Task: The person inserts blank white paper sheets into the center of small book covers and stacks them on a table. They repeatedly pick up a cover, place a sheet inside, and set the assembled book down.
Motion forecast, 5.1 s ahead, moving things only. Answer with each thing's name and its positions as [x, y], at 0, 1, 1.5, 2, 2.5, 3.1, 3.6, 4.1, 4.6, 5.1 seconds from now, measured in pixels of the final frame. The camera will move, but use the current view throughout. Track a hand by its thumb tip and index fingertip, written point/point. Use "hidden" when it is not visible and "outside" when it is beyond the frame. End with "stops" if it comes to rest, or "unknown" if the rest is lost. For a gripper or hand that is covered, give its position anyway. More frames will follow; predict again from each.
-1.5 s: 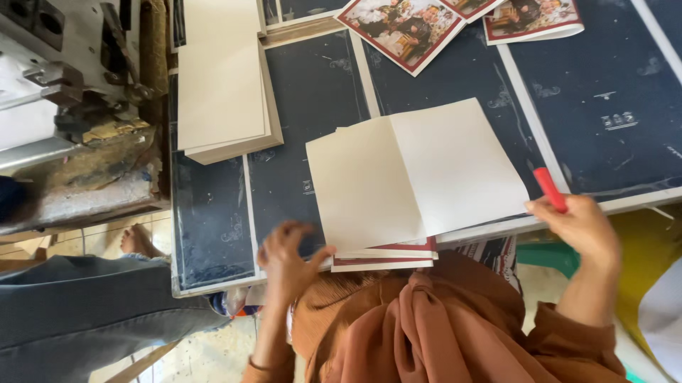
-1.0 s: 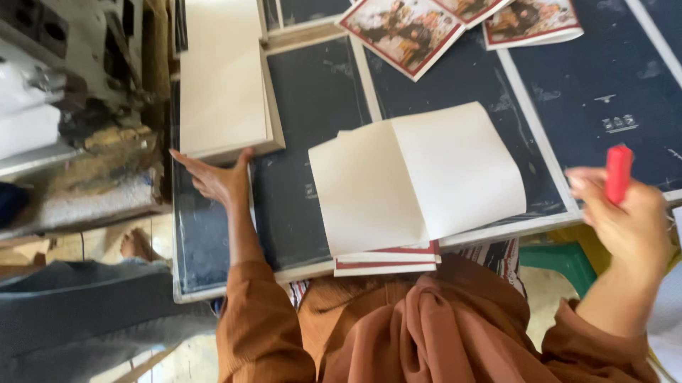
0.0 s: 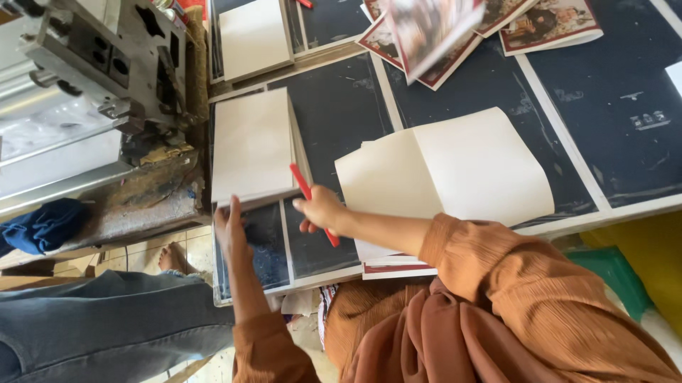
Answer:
red utility knife: [314, 204] [565, 193] [567, 179] [568, 184] [500, 210] [462, 216] [455, 219] [441, 220] [525, 186] [576, 188]
stack of white sheets: [258, 147] [258, 194] stops
red-bordered photo cover: [439, 183] [439, 183] [439, 183] [439, 183] [439, 183] [439, 183] [439, 183] [460, 161] [473, 167] [503, 158]
blank white sheet: hidden [250, 191] [244, 193] [276, 151] [405, 167] [379, 186] [381, 190] [379, 194] [392, 200] [378, 202]
left hand: [233, 194]/[222, 202] [324, 241]/[325, 209] [245, 220]/[197, 222] [303, 242]/[264, 232] [364, 232]/[365, 227] [350, 242]/[344, 231] [364, 249]/[347, 234] [366, 251]/[347, 234] [369, 245]/[336, 207] [362, 239]/[353, 218]
right hand: [293, 201]/[305, 195] [532, 194]/[511, 184] [546, 185]/[583, 173] [528, 200]/[526, 169] [472, 217]/[474, 209] [441, 224]/[446, 211] [436, 226]/[443, 215] [435, 229]/[441, 209] [501, 187]/[539, 163] [589, 182]/[540, 192]

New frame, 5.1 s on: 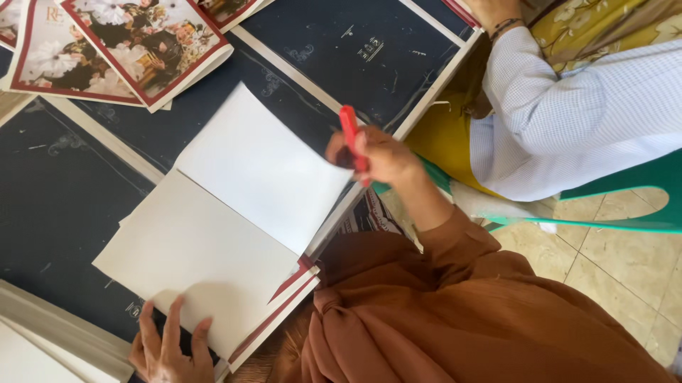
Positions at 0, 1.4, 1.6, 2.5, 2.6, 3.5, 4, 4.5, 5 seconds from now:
red utility knife: [355, 145] [252, 258] [286, 198] [266, 231] [252, 226] [180, 159] [239, 244] [337, 118] [356, 109]
red-bordered photo cover: [250, 191] [167, 286] [142, 304] [158, 294] [159, 290] [96, 342] [96, 342] hidden hidden
red-bordered photo cover: hidden hidden hidden hidden hidden [94, 146] [153, 224] [211, 195] [223, 207]
left hand: [208, 315]/[180, 301] [198, 289]/[164, 270] [198, 275]/[154, 261] [249, 259]/[198, 243] [249, 259]/[199, 242] [165, 272]/[178, 254] [215, 291]/[226, 292] [183, 347]/[180, 365] outside
right hand: [360, 137]/[333, 162] [258, 282]/[234, 253] [285, 216]/[271, 196] [277, 227]/[255, 228] [262, 219]/[252, 225] [160, 191]/[160, 187] [214, 273]/[218, 276] [323, 136]/[320, 128] [340, 134]/[338, 122]

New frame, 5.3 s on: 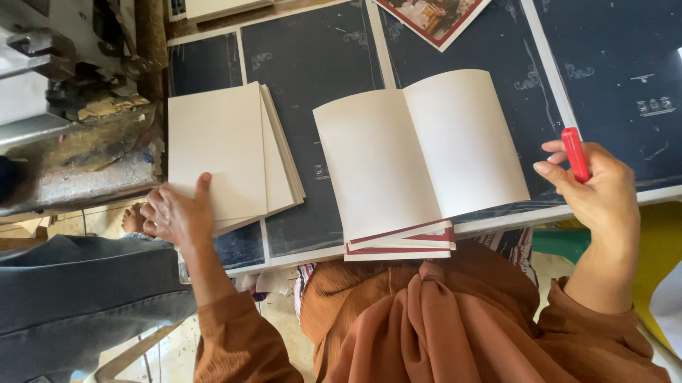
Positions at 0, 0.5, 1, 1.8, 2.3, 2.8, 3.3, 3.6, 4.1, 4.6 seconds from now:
red utility knife: [575, 155] [555, 159] [482, 187] [443, 187] [452, 195] [535, 237] [453, 241] [453, 240] [460, 140] [445, 33]
red-bordered photo cover: [422, 153] [422, 153] [422, 153] [463, 133] [467, 130] [477, 149] [398, 160] [396, 163] stops
blank white sheet: [217, 154] [223, 153] [274, 106] [372, 152] [374, 158] [393, 168] [344, 161] hidden hidden hidden
left hand: [205, 173]/[171, 191] [199, 172]/[181, 190] [257, 195]/[240, 189] [347, 215]/[337, 188] [345, 216]/[338, 188] [366, 228]/[358, 193] [362, 212]/[348, 183] [363, 221]/[341, 176] [357, 221]/[350, 181] [341, 213]/[356, 196]
right hand: [539, 165]/[548, 149] [525, 168]/[529, 153] [443, 196]/[452, 168] [432, 187]/[441, 169] [439, 195]/[436, 175] [494, 241]/[496, 232] [424, 251]/[413, 215] [418, 257]/[411, 216] [433, 138]/[422, 129] [446, 36]/outside

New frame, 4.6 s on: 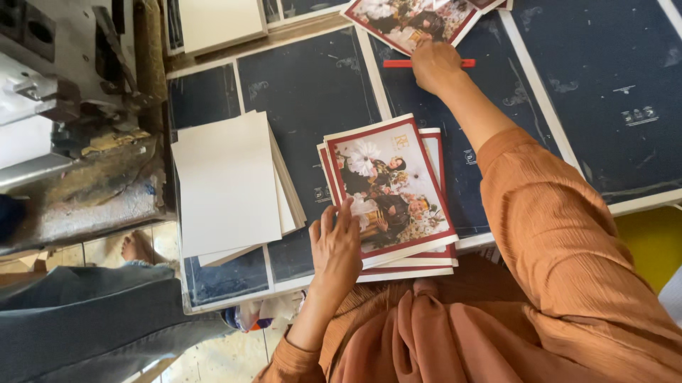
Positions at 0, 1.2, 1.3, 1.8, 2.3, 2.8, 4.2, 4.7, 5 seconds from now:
red utility knife: [428, 63] [416, 224] [430, 206] [555, 184] [586, 177] [481, 214] [463, 225] [485, 268] [451, 265]
red-bordered photo cover: [390, 191] [352, 193] [352, 193] hidden hidden hidden hidden hidden hidden
red-bordered photo cover: [413, 16] [398, 179] [391, 186] [421, 182] [421, 182] [421, 182] [457, 162] [461, 165] [386, 182]
blank white sheet: [226, 185] [226, 185] [226, 185] [226, 185] [212, 191] [376, 156] [385, 192] [384, 192] [333, 188]
left hand: [339, 240]/[353, 223] [385, 247]/[387, 246] [373, 245]/[377, 243] [336, 244]/[321, 240] [187, 227]/[163, 224] [338, 239]/[302, 223] [351, 252]/[345, 228] [351, 253]/[350, 225] [356, 240]/[348, 225]
right hand: [430, 66]/[424, 31] [404, 243]/[400, 245] [418, 221]/[410, 218] [537, 201]/[542, 202] [552, 187]/[567, 186] [445, 222]/[448, 213] [446, 223]/[442, 200] [456, 269]/[473, 259] [419, 273]/[410, 249]

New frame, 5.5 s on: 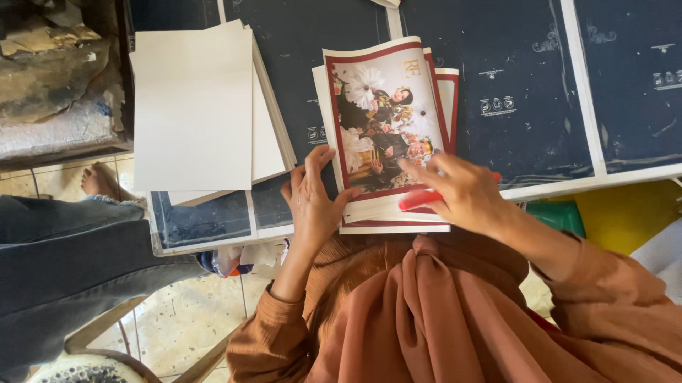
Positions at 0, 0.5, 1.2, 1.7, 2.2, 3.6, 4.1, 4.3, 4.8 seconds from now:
red utility knife: [445, 191] [425, 174] [373, 92] [453, 106] [458, 0] [438, 123] [582, 161] [626, 159] [566, 175]
red-bordered photo cover: [386, 122] [382, 129] [386, 130] [387, 132] [388, 133] [406, 172] hidden hidden hidden
red-bordered photo cover: hidden hidden hidden hidden outside [374, 78] [483, 124] stops
blank white sheet: [193, 111] [193, 111] [193, 111] [193, 111] [193, 111] [193, 111] [193, 111] [193, 111] [172, 95]
left hand: [359, 195]/[325, 149] [359, 202]/[337, 152] [357, 202]/[334, 152] [357, 203]/[336, 152] [358, 197]/[335, 150] [345, 172]/[343, 171] [341, 222]/[330, 217] [207, 155]/[151, 141] [135, 179]/[106, 184]
right hand: [421, 199]/[405, 171] [389, 197]/[380, 157] [347, 93]/[329, 91] [430, 105]/[414, 99] [396, 3]/outside [409, 140]/[406, 134] [547, 171]/[554, 182] [586, 158]/[603, 161] [534, 165]/[542, 152]

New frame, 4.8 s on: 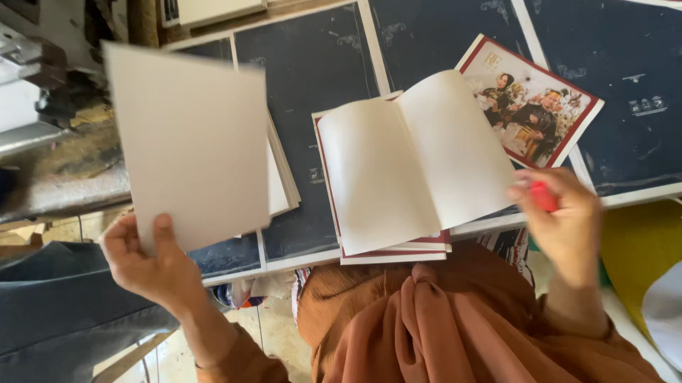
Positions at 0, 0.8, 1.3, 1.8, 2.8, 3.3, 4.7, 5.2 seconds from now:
red utility knife: [542, 196] [477, 206] [463, 206] [465, 211] [431, 243] [459, 179] [495, 114] [612, 54]
red-bordered photo cover: [418, 162] [418, 162] [447, 129] [460, 137] [378, 168] [378, 169] [390, 173] hidden
blank white sheet: [192, 147] [376, 155] [373, 158] [376, 170] [323, 152] hidden hidden hidden
red-bordered photo cover: [529, 104] [529, 104] [529, 104] [529, 104] [529, 104] [529, 104] [474, 102] [434, 163]
left hand: [159, 217]/[136, 221] [351, 227]/[335, 214] [356, 235]/[334, 213] [358, 235]/[322, 185] [357, 230]/[324, 176] [353, 228]/[341, 188] [419, 185]/[406, 156] [310, 169]/[315, 164]
right hand: [512, 188]/[518, 177] [449, 202]/[448, 194] [438, 199]/[445, 188] [442, 207]/[446, 189] [397, 269]/[380, 236] [437, 181]/[416, 173] [470, 112]/[474, 120] [562, 79]/[558, 71]

